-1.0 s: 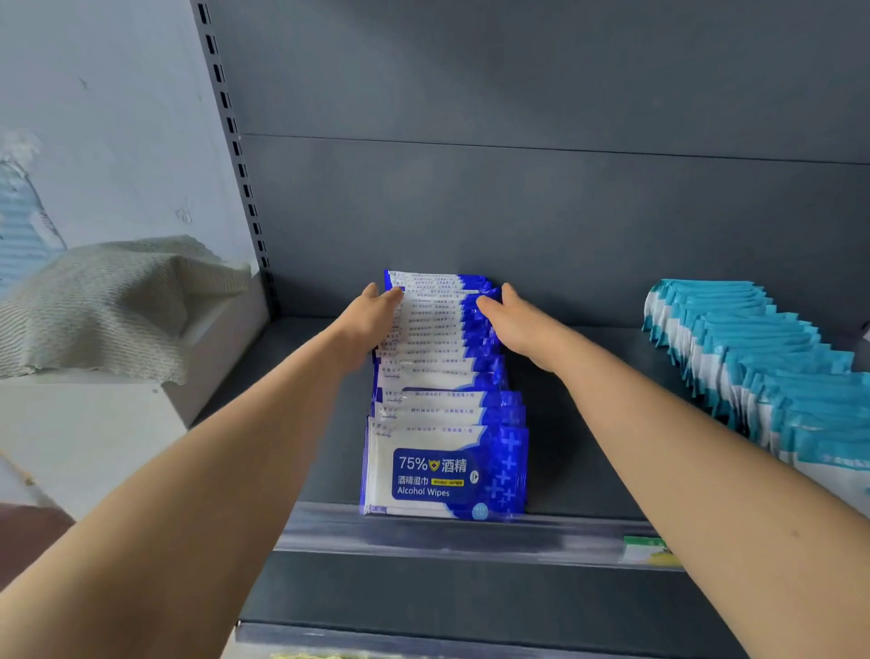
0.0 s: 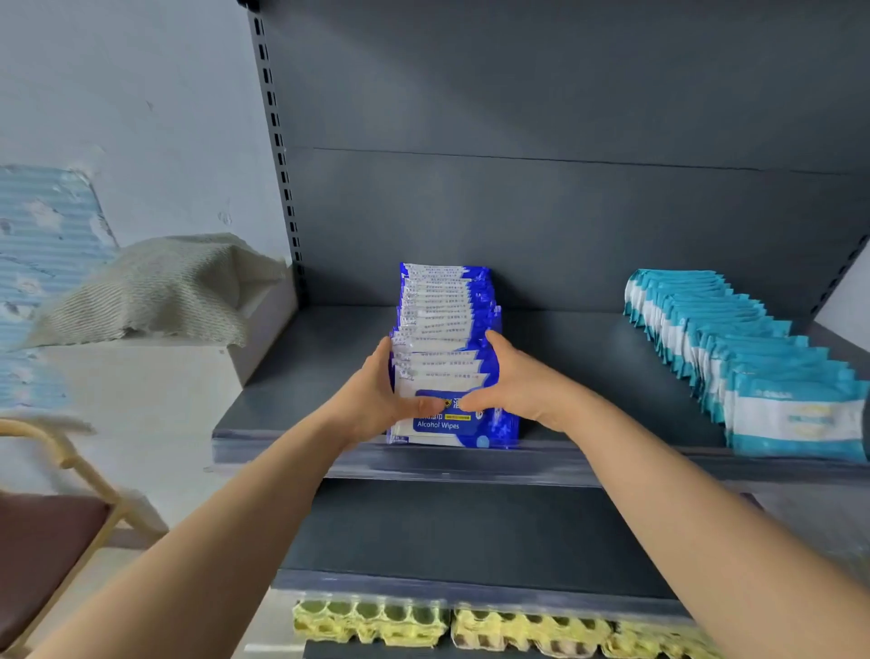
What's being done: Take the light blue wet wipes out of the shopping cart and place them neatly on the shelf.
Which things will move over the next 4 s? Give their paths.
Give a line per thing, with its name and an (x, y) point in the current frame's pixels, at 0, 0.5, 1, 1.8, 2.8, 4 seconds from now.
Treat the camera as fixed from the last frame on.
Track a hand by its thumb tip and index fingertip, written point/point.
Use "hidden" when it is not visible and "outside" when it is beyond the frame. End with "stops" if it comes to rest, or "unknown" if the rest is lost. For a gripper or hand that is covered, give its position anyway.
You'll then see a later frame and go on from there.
left hand: (446, 408)/(427, 354) (440, 406)/(416, 374) (424, 414)/(412, 344) (423, 411)/(416, 342) (436, 369)/(414, 341) (409, 341)/(406, 328)
right hand: (455, 415)/(463, 341) (469, 409)/(486, 353) (478, 391)/(488, 335) (468, 393)/(479, 336) (466, 369)/(479, 338) (495, 346)/(478, 341)

